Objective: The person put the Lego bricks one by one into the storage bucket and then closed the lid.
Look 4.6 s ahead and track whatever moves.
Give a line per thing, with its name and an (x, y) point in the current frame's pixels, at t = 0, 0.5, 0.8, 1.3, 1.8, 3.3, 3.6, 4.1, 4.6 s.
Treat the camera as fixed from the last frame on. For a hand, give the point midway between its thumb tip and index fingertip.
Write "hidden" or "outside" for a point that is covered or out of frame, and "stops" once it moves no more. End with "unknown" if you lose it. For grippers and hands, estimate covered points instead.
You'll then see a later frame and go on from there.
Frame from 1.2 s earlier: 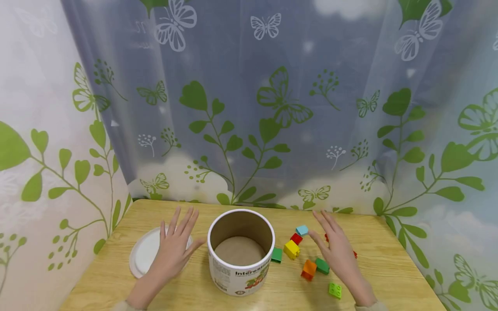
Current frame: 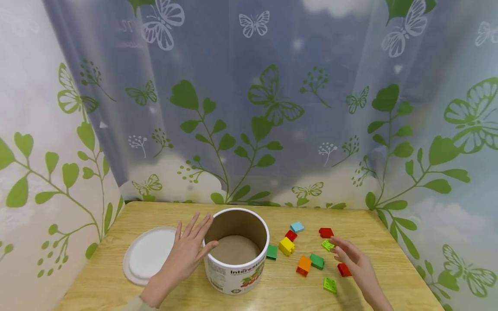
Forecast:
lime green Lego brick: (330, 285) (330, 285) (330, 283) (328, 277) (321, 253) (277, 219) (260, 217) (238, 226) (237, 226)
right hand: (329, 237) (321, 267) (320, 274) (320, 270) (313, 248) (273, 215) (257, 213) (236, 221) (234, 222)

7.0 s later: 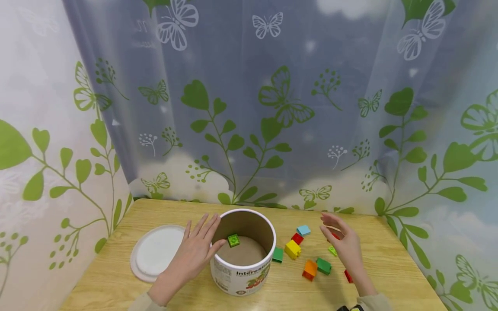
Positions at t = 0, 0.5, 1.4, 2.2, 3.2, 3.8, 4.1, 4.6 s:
red Lego brick: (349, 276) (349, 276) (354, 276) (352, 258) (340, 240) (316, 225) (303, 219) (279, 215)
right hand: (318, 217) (334, 235) (342, 270) (342, 252) (330, 234) (307, 220) (296, 215) (272, 211)

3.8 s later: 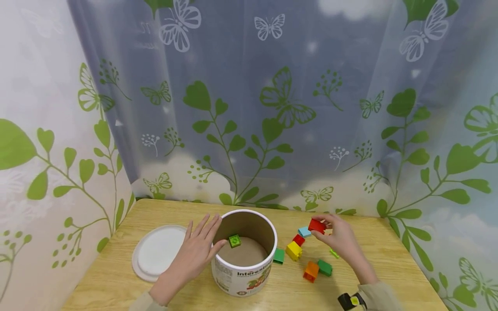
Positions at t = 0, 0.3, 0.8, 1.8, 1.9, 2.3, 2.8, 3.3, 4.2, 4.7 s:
red Lego brick: (317, 226) (304, 220) (280, 215) (252, 226) (251, 227) (250, 228) (254, 246) stops
right hand: (309, 221) (297, 216) (273, 212) (247, 222) (247, 222) (246, 224) (246, 222) (250, 217) (282, 210) (303, 215)

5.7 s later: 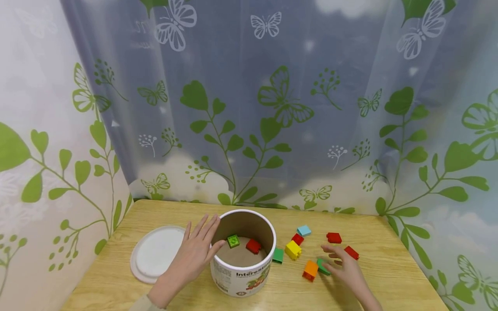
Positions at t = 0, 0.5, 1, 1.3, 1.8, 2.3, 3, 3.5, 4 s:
dark green Lego brick: (323, 266) (324, 266) (325, 265) (328, 259) (328, 250) (324, 240) (308, 227) (291, 221) (269, 213)
right hand: (318, 249) (317, 260) (318, 259) (321, 255) (321, 245) (318, 235) (303, 223) (286, 217) (266, 211)

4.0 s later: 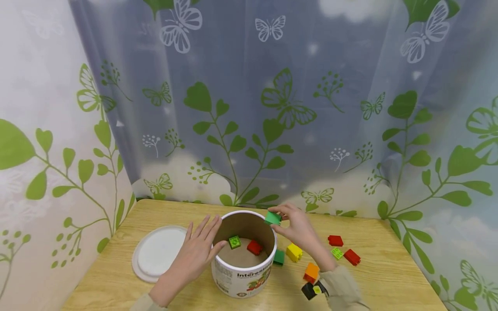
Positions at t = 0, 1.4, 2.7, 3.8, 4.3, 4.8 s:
dark green Lego brick: (273, 219) (245, 232) (234, 254) stops
right hand: (269, 216) (243, 227) (257, 217) (311, 217) (331, 229) (342, 239)

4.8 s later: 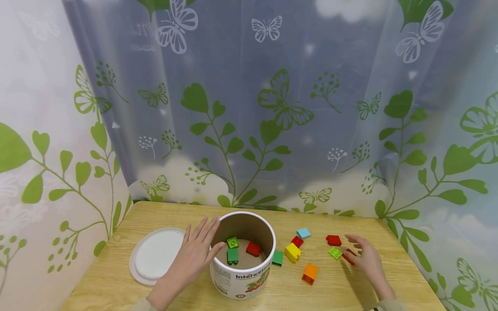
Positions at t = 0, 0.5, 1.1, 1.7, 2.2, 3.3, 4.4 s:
red Lego brick: (349, 257) (350, 255) (351, 253) (346, 240) (339, 234) (306, 221) (274, 221)
right hand: (340, 239) (341, 247) (342, 246) (336, 235) (330, 229) (299, 216) (268, 217)

